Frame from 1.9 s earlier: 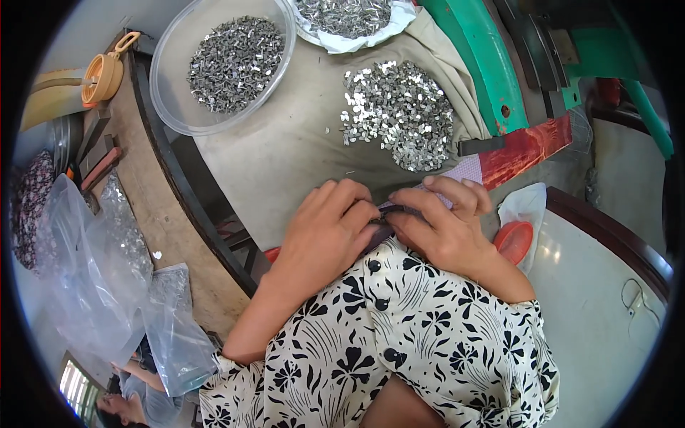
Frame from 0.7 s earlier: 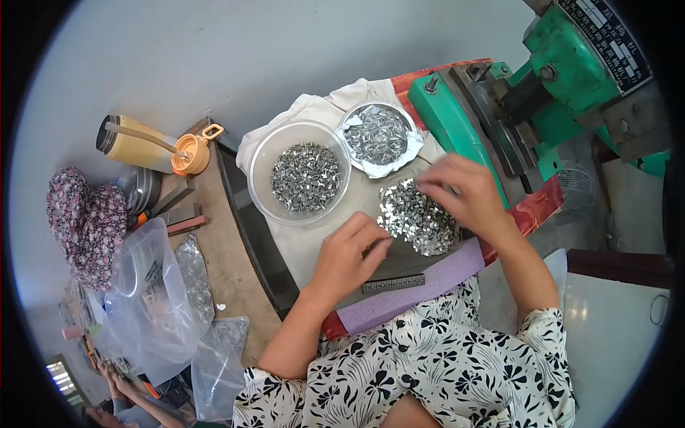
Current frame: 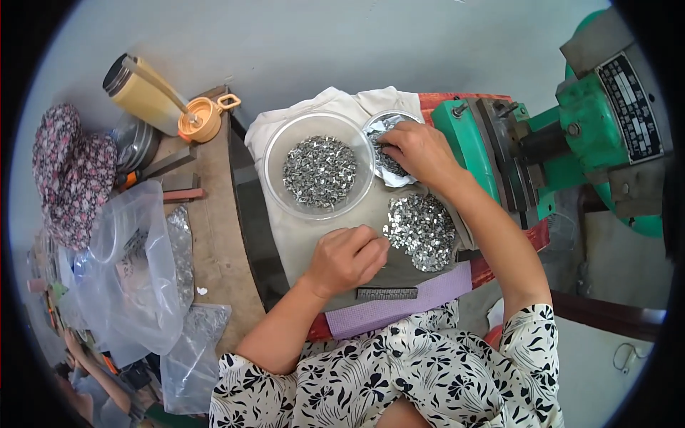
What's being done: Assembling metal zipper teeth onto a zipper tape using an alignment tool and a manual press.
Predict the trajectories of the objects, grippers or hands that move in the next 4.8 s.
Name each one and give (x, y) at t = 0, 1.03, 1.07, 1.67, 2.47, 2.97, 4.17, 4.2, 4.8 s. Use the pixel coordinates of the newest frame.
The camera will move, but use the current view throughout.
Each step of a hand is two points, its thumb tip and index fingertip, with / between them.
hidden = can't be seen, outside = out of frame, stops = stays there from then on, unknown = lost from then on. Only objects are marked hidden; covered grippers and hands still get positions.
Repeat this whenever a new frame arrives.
thin metal pin: hidden hidden hidden (394, 145) (441, 148) (435, 148) (436, 145) (436, 145) (412, 204)
left hand: (379, 248)/(379, 245) (388, 254)/(382, 257) (389, 255)/(381, 258) (400, 261)/(400, 252) (427, 170)/(423, 156) (422, 151)/(419, 149) (431, 154)/(431, 150) (429, 154)/(429, 149) (409, 228)/(407, 221)
right hand: (388, 149)/(384, 142) (382, 153)/(381, 143) (382, 153)/(380, 143) (394, 149)/(397, 143) (435, 147)/(429, 147) (435, 146)/(427, 147) (441, 142)/(430, 142) (440, 142)/(429, 142) (426, 189)/(423, 189)

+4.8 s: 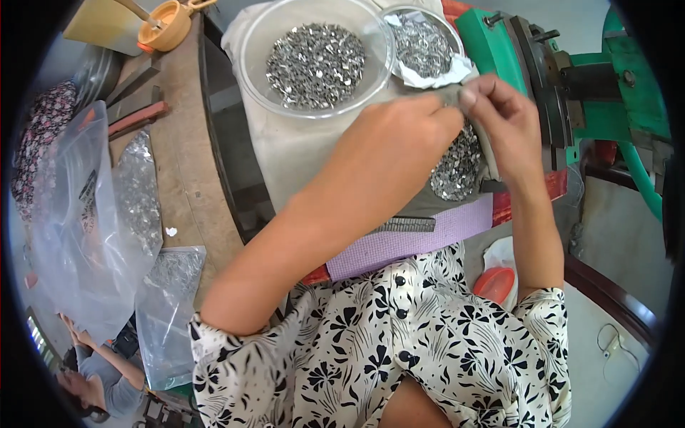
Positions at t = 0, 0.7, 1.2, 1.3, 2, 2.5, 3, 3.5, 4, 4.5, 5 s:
strip of linked metal pieces: (405, 225) (397, 225) (399, 224) (399, 225) (404, 226) (399, 227) (394, 230) (387, 223) (376, 221) (376, 223) (370, 224)
thin metal pin: (440, 111) (396, 189) stops
left hand: (439, 140)/(437, 130) (372, 237)/(369, 214) (371, 229)/(366, 217) (370, 228)/(365, 215) (385, 239)/(393, 228) (365, 243)/(366, 219) (359, 245)/(359, 226) (357, 239)/(350, 221) unknown
right hand: (458, 96)/(454, 96) (416, 204)/(416, 195) (420, 202)/(421, 193) (420, 203)/(420, 195) (419, 202)/(422, 197) (420, 207)/(419, 199) (412, 207)/(415, 199) (397, 209)/(399, 201) (376, 216)/(379, 207) (374, 222)/(378, 209) (370, 217)/(375, 205)

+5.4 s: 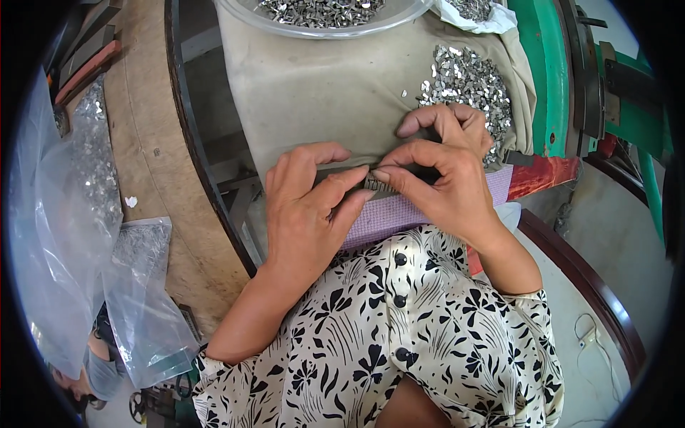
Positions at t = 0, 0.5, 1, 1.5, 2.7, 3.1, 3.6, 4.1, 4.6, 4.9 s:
strip of linked metal pieces: (380, 183) (388, 183) (394, 183) (397, 182) (403, 184) stops
right hand: (385, 179)/(389, 165) (400, 181)/(404, 168) (408, 182)/(416, 170) (411, 184)/(418, 172) (431, 187)/(436, 171) (439, 185)/(444, 174) (434, 185)/(442, 174) (438, 170)/(442, 155) (426, 162)/(431, 154) (472, 157)/(471, 152)

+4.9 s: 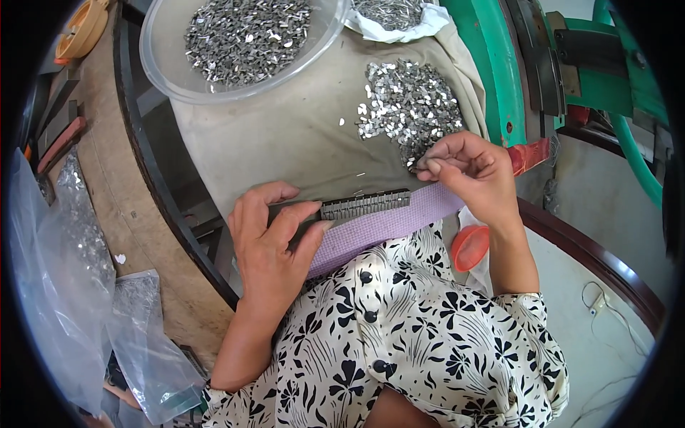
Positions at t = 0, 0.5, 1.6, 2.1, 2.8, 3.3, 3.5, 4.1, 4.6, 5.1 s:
right hand: (426, 165)/(424, 160) (406, 195)/(408, 187) (379, 186)/(379, 173) (401, 170)/(403, 161) (405, 195)/(404, 183) (407, 207)/(406, 198) (401, 200)/(403, 183) (393, 198)/(398, 185) (470, 171)/(478, 160) (486, 168)/(491, 156)

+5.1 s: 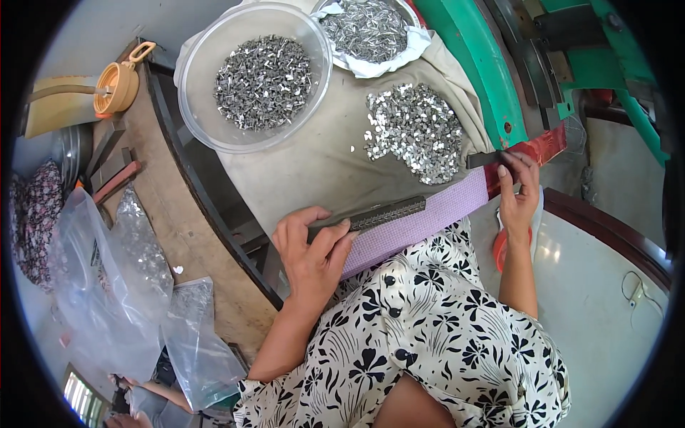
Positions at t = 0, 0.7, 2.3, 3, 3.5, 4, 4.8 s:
strip of linked metal pieces: (386, 213) (372, 218) (372, 216) (389, 213) stops
flat dark metal bar: (484, 159) (476, 157) (476, 157) (476, 157) (483, 160) (484, 164) (450, 159)
right hand: (500, 168)/(503, 156) (406, 230)/(395, 216) (402, 224)/(396, 216) (460, 186)/(462, 172) (488, 177)/(494, 155) (492, 180)/(496, 163) (470, 175)/(470, 159)

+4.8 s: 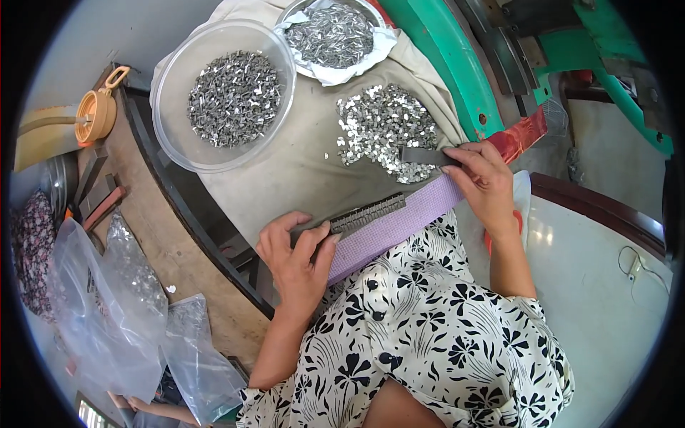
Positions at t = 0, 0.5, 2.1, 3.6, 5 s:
right hand: (449, 170)/(448, 154) (398, 223)/(384, 213) (388, 203)/(388, 192) (382, 208)/(381, 194) (448, 180)/(450, 160)

